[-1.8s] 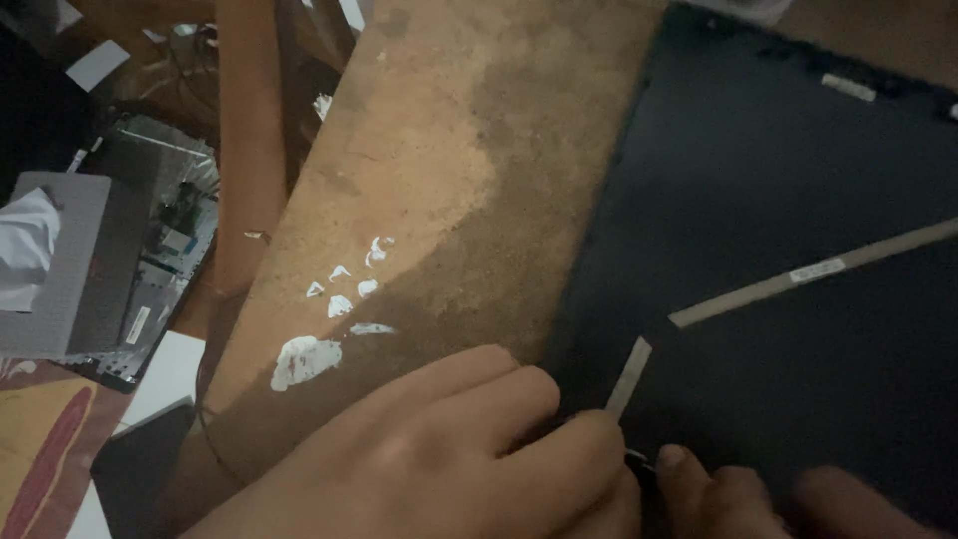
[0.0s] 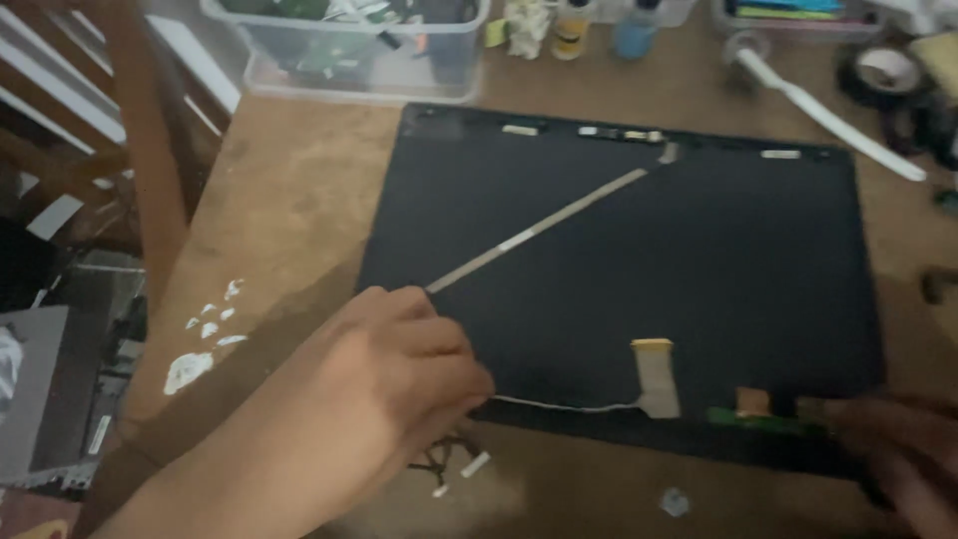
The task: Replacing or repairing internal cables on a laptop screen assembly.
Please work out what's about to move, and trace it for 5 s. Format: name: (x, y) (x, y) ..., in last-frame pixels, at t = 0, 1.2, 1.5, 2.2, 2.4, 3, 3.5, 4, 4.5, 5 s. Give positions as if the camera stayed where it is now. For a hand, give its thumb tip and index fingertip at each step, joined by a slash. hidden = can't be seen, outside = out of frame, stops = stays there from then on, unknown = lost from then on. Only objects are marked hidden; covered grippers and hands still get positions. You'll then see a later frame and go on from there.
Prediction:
green circuit board with copper tabs: hidden (799, 396) (767, 471) (770, 408) (787, 419) (792, 429) (798, 430) (798, 433) (829, 445) (804, 446)
metal tweezers: hidden hidden hidden outside outside (942, 363) outside outside (934, 364) outside
left hand: (472, 420)/(476, 404) (560, 418)/(592, 381) (624, 407)/(645, 368) (640, 386)/(669, 317) (680, 442)/(711, 370) (717, 481)/(755, 414) (731, 505)/(770, 414) (734, 507)/(769, 415) (746, 528)/(786, 430) (746, 536)/(777, 422)

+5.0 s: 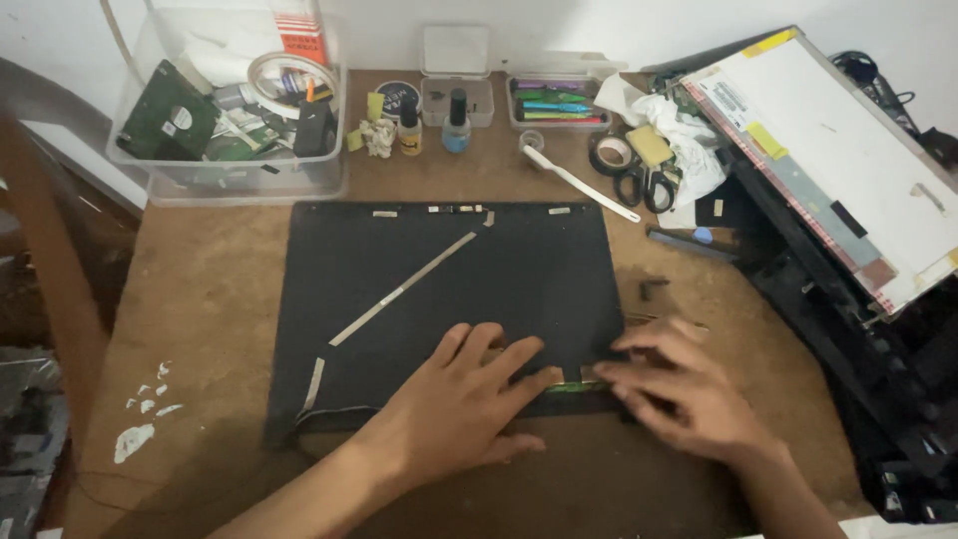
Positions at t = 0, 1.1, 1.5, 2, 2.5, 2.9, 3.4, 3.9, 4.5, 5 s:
left hand: (540, 453)/(552, 373) (538, 454)/(552, 371) (541, 450)/(553, 375) (536, 454)/(552, 372) (537, 456)/(541, 359) (531, 448)/(545, 362) (530, 430)/(530, 393) (524, 416)/(528, 390) (552, 392)/(539, 373) (553, 386)/(545, 382)
right hand: (627, 390)/(611, 370) (609, 388)/(596, 365) (604, 400)/(590, 375) (602, 400)/(590, 373) (603, 397)/(592, 374) (605, 395)/(598, 369) (612, 397)/(602, 354) (610, 397)/(593, 357) (594, 383)/(586, 364) (599, 383)/(593, 370)

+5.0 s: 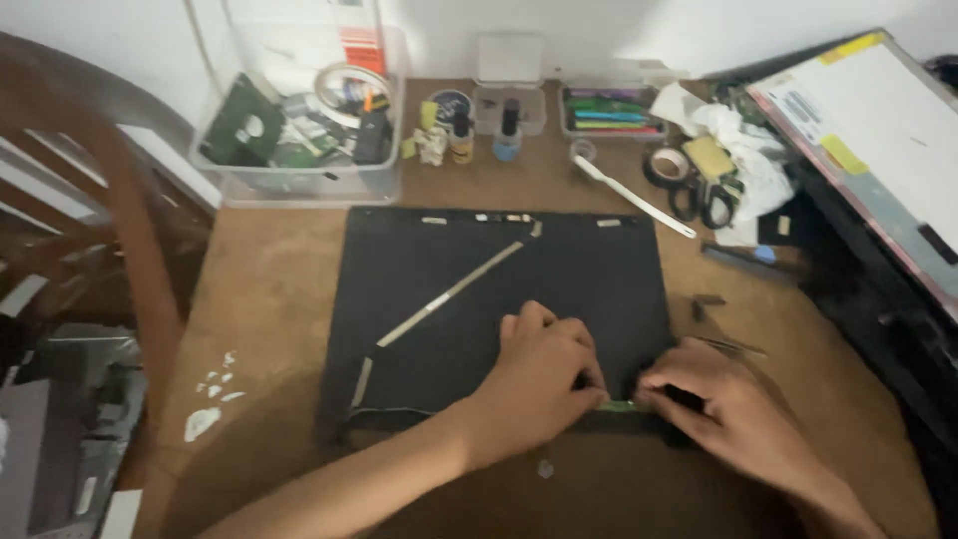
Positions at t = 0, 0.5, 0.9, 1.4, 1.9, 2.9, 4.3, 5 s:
small yellow-labelled bottle: (461, 148) (461, 148) (461, 148) (461, 148) (461, 148) (505, 318) (522, 343) (527, 340)
left hand: (602, 401)/(594, 396) (596, 403)/(588, 398) (597, 403)/(592, 390) (524, 333)/(516, 340) (507, 350)/(501, 346) (515, 333)/(494, 290) (519, 365)/(518, 327) (519, 369)/(518, 324)
right hand: (650, 402)/(645, 389) (640, 405)/(635, 392) (647, 408)/(637, 382) (640, 302)/(644, 276) (484, 114)/(493, 81) (504, 318)/(511, 287) (542, 350)/(520, 339) (566, 322)/(554, 290)

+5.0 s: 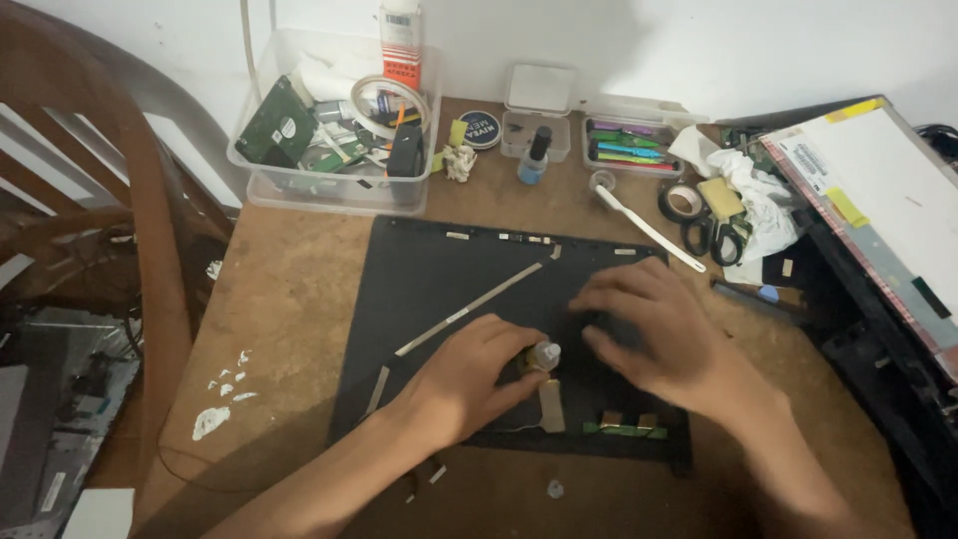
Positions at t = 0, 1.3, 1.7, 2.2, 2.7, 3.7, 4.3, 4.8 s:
small yellow-labelled bottle: (539, 358) (549, 344) (551, 371) (557, 377) (562, 382) (561, 374) stops
left hand: (541, 385)/(540, 342) (561, 366)/(552, 324) (564, 393)/(568, 355) (564, 383)/(559, 363) (565, 394)/(569, 376) (561, 394)/(572, 364) stops
right hand: (589, 344)/(579, 313) (599, 349)/(591, 334) (563, 377)/(588, 372) (556, 368)/(585, 365) (575, 377)/(600, 368) (623, 446)/(617, 427) (627, 441)/(620, 425) (656, 440)/(653, 425)

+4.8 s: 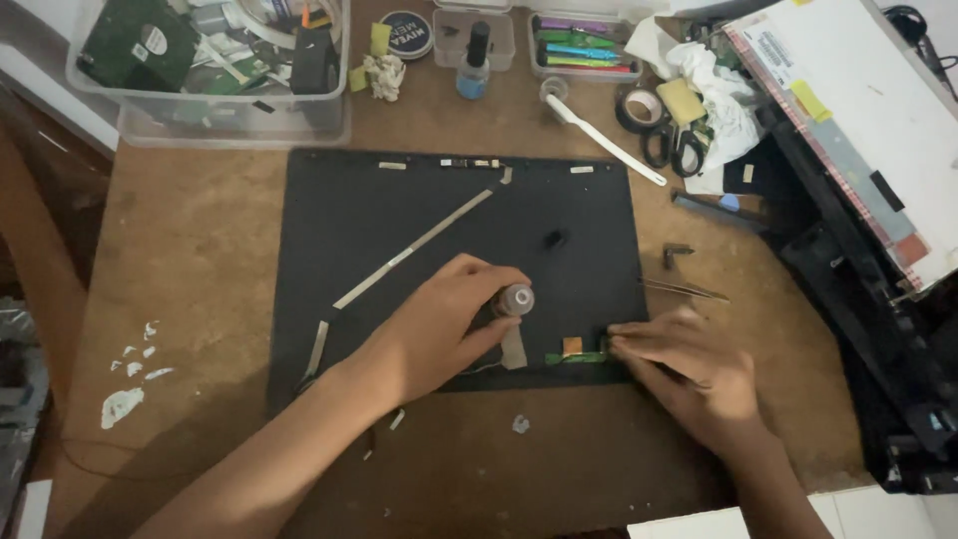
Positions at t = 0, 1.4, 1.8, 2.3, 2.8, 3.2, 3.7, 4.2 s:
small yellow-labelled bottle: (512, 301) (506, 308) (510, 308) (515, 304) (511, 305) (510, 306) (505, 303) (506, 320)
black bottle cap: (554, 240) (554, 240) (554, 240) (554, 240) (554, 240) (554, 240) (562, 280) hidden
right hand: (618, 357)/(615, 342) (538, 302)/(532, 281) (547, 308)/(541, 291) (542, 311)/(540, 296) (528, 324)/(532, 302) (560, 271)/(556, 223) (570, 303)/(566, 261) (539, 321)/(549, 303)

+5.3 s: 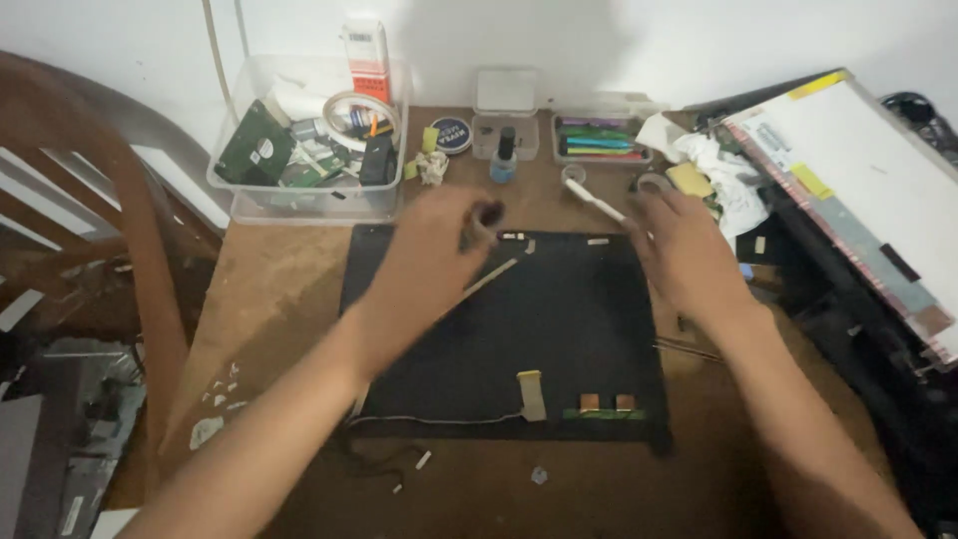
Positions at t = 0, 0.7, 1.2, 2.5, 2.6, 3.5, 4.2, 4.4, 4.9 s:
small yellow-labelled bottle: (479, 229) (466, 192) stops
black bottle cap: (491, 214) (466, 170) stops
white toothbrush: (611, 211) (631, 213) (716, 386) (738, 373) (747, 360) (772, 342) (765, 352) stops
green circuit board with copper tabs: (605, 412) (605, 412) (605, 412) (634, 413) (636, 415) (617, 414) (609, 417) stops
left hand: (492, 240)/(493, 213) (476, 227)/(446, 163) (569, 477)/(577, 439) (599, 474)/(622, 405) (608, 475)/(633, 403) (576, 441)/(595, 372) (576, 435)/(594, 410) (570, 430)/(592, 406) (469, 342)/(477, 322)
right hand: (625, 231)/(630, 208) (646, 233)/(647, 223) (739, 410)/(720, 387) (753, 384)/(747, 359) (755, 375)/(754, 348) (772, 377)/(775, 346) (645, 429)/(632, 396) (647, 431)/(630, 392) (681, 364)/(687, 358)

